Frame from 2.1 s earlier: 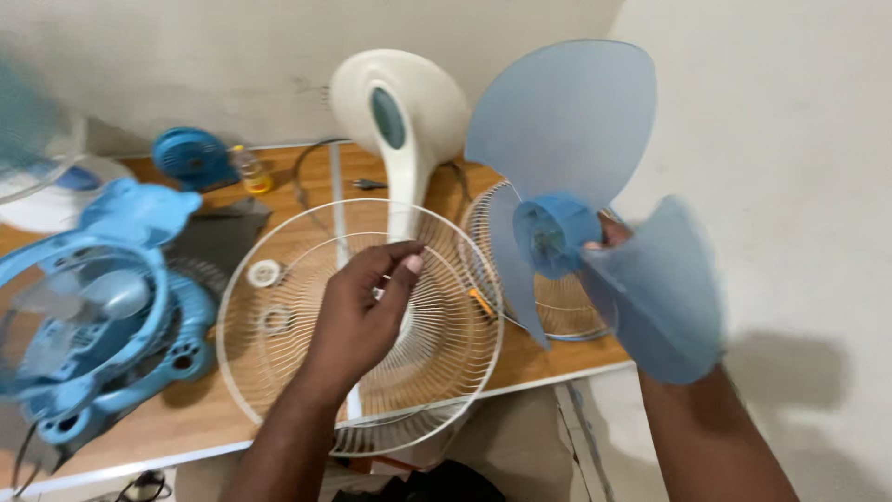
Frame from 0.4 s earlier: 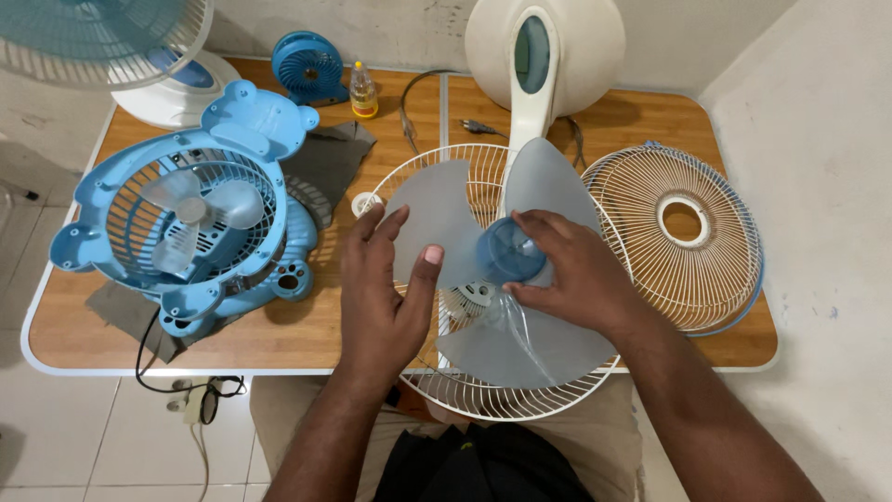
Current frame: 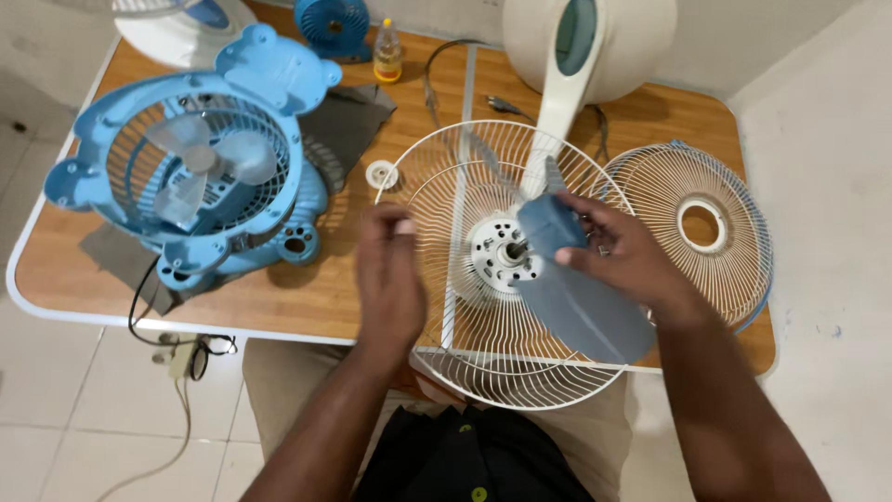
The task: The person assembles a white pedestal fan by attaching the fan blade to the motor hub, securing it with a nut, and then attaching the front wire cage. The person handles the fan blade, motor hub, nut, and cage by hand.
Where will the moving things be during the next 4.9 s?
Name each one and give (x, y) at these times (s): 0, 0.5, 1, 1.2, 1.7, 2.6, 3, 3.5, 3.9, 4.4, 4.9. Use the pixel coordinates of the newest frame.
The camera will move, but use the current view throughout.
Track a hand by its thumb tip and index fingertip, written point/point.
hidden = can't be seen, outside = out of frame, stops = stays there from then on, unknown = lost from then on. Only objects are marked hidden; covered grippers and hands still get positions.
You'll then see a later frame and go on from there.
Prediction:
translucent blue three-blade fan propeller: (552, 227) (573, 228) (537, 229) (535, 227) (530, 228) (531, 235) (537, 244) stops
left hand: (416, 224)/(417, 206) (502, 277)/(517, 243) (496, 296)/(509, 247) (489, 304)/(508, 247) (493, 308)/(509, 258) (494, 282)/(500, 253) (508, 271)/(513, 223) (501, 273)/(506, 226) (504, 273)/(509, 223) (493, 220)/(497, 178) (463, 243)/(431, 200)
right hand: (562, 258)/(561, 197) (589, 244)/(573, 202) (546, 266)/(541, 208) (544, 266)/(539, 209) (536, 270)/(533, 208) (526, 274)/(539, 222) (534, 284)/(534, 220) (528, 289)/(536, 219) (522, 290)/(539, 220) (540, 280)/(570, 237) (497, 327)/(498, 283)

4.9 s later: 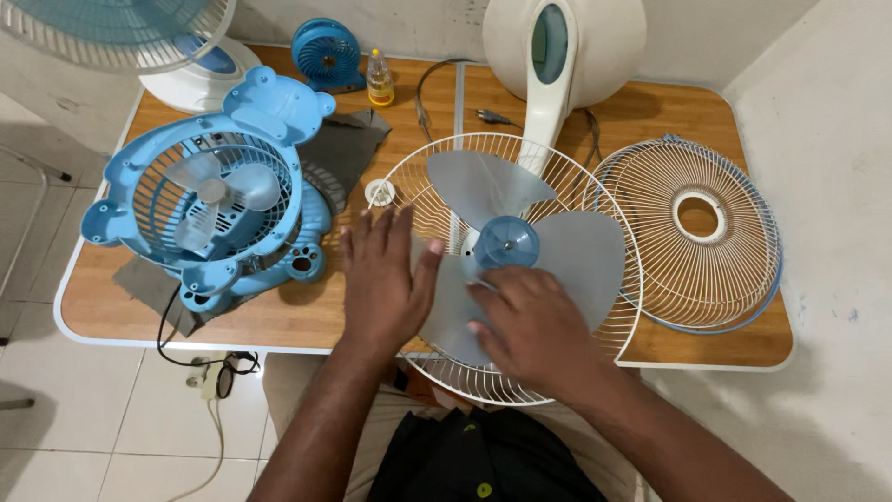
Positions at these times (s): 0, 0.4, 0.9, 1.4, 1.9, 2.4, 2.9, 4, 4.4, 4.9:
left hand: (438, 245)/(408, 206) (399, 232)/(377, 195) (404, 231)/(375, 195) (395, 231)/(375, 194) (387, 234)/(368, 192) (389, 233)/(367, 192) (404, 234)/(387, 204) (402, 236)/(377, 201) (397, 236)/(372, 202) (380, 235)/(349, 195)
right hand: (474, 323)/(475, 281) (458, 319)/(454, 271) (556, 255)/(551, 218) (554, 238)/(550, 204) (519, 223)/(502, 175) (575, 212)/(557, 177) (494, 262)/(464, 227) (539, 252)/(522, 210) (520, 274)/(497, 222) (490, 270)/(482, 198)

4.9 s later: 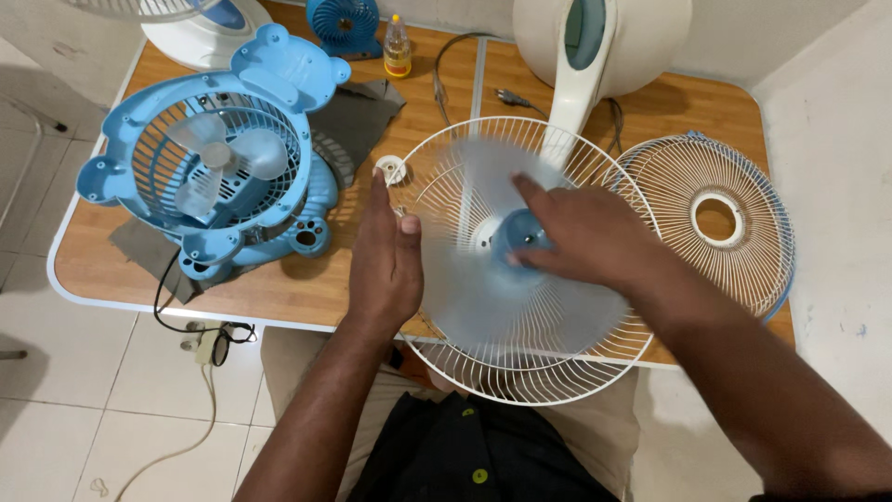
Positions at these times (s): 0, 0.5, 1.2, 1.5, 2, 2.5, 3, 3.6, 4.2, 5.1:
right hand: (518, 262)/(514, 185) (533, 271)/(485, 217) (523, 210)/(528, 151) (541, 269)/(483, 210) (536, 262)/(500, 202) (528, 241)/(516, 171) (548, 274)/(491, 223) (511, 233)/(535, 186) (544, 260)/(488, 204) (501, 213)/(530, 158)

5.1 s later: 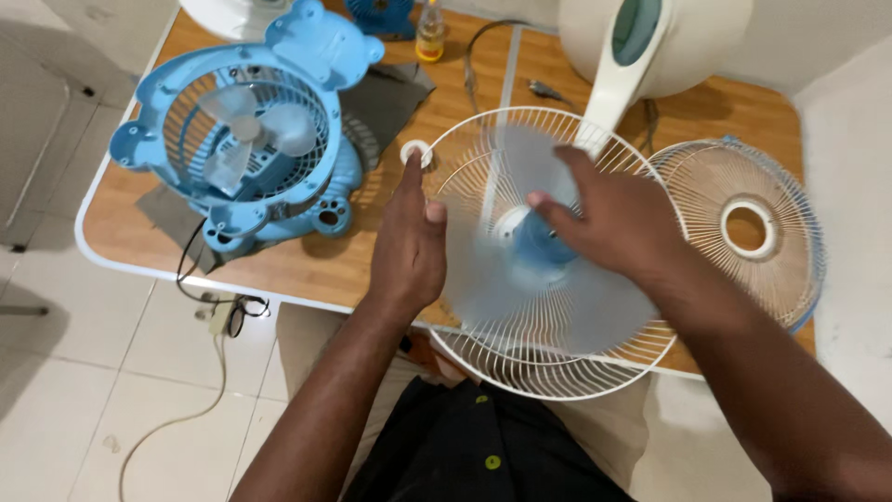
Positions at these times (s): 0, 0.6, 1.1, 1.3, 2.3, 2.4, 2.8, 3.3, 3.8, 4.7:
white star-shaped plastic lock nut: hidden (410, 215) (419, 207) (425, 211) (482, 257) (529, 273) (578, 311) (604, 259) (568, 233) (570, 236)
left hand: (434, 206)/(410, 154) (361, 226)/(345, 201) (416, 233)/(419, 214) (416, 237)/(416, 219) (448, 266)/(466, 256) (495, 271)/(515, 270) (554, 297)/(569, 306) (536, 276)/(538, 232) (544, 279)/(539, 211) (550, 281)/(538, 218)
right hand: (531, 209)/(563, 154) (564, 292)/(582, 237) (572, 296)/(584, 252) (580, 301)/(592, 254) (590, 320)/(600, 274) (589, 335)/(605, 278) (570, 351)/(589, 279) (595, 296)/(611, 245) (567, 274)/(567, 241) (566, 277)/(564, 233)

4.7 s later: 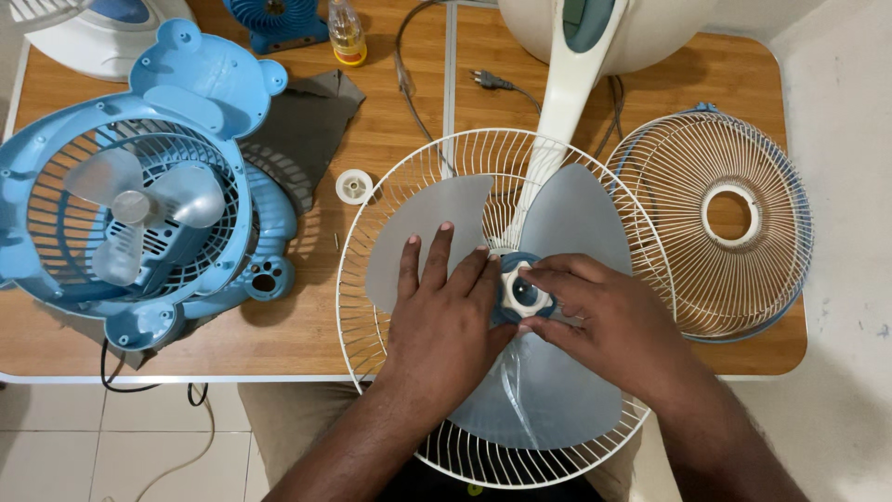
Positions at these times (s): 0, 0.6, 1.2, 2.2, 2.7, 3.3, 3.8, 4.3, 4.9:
translucent blue three-blade fan propeller: (520, 289) (520, 289) (526, 282) (520, 288) (512, 300) (519, 268) (515, 272) (525, 277) (691, 201)
white star-shaped plastic lock nut: (525, 290) (540, 291) (573, 314) (601, 363) (505, 404) (495, 395) stops
left hand: (513, 332)/(491, 262) (459, 323)/(460, 251) (524, 327)/(530, 241) (524, 287)/(497, 243) (451, 308)/(434, 264) (439, 280)/(430, 248) (459, 260)/(479, 245) (476, 244)/(461, 235) (484, 241)/(470, 195)
right hand: (528, 330)/(522, 275) (540, 326)/(540, 264) (575, 339)/(590, 280) (587, 381)/(603, 326) (505, 416)/(516, 368) (531, 309)/(517, 224) (532, 314)/(502, 236) (528, 320)/(497, 234) (678, 247)/(707, 150)

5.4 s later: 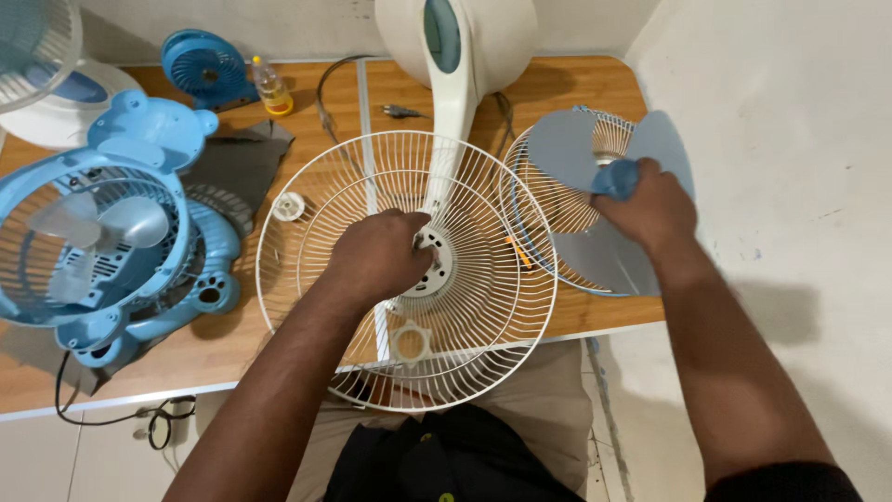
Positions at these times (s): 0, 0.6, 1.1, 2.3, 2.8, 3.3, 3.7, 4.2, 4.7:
translucent blue three-blade fan propeller: (617, 181) (591, 192) (584, 196) (573, 189) stops
white star-shaped plastic lock nut: (410, 343) (410, 343) (410, 343) (395, 250) (407, 250) (413, 251) (408, 250) (414, 250) (406, 249)
left hand: (431, 256)/(424, 225) (424, 258)/(425, 235) (411, 265)/(415, 237) (393, 305)/(402, 268) (391, 312)/(402, 269) (392, 305)/(399, 270) (383, 303)/(390, 260) (379, 304)/(390, 252) (380, 304)/(388, 249)
right hand: (589, 205)/(634, 173) (571, 216)/(608, 170) (572, 223)/(608, 151) (421, 268)/(404, 221) (423, 274)/(408, 235) (418, 280)/(427, 238) (412, 286)/(409, 218) (410, 280)/(426, 234) (419, 290)/(414, 219)

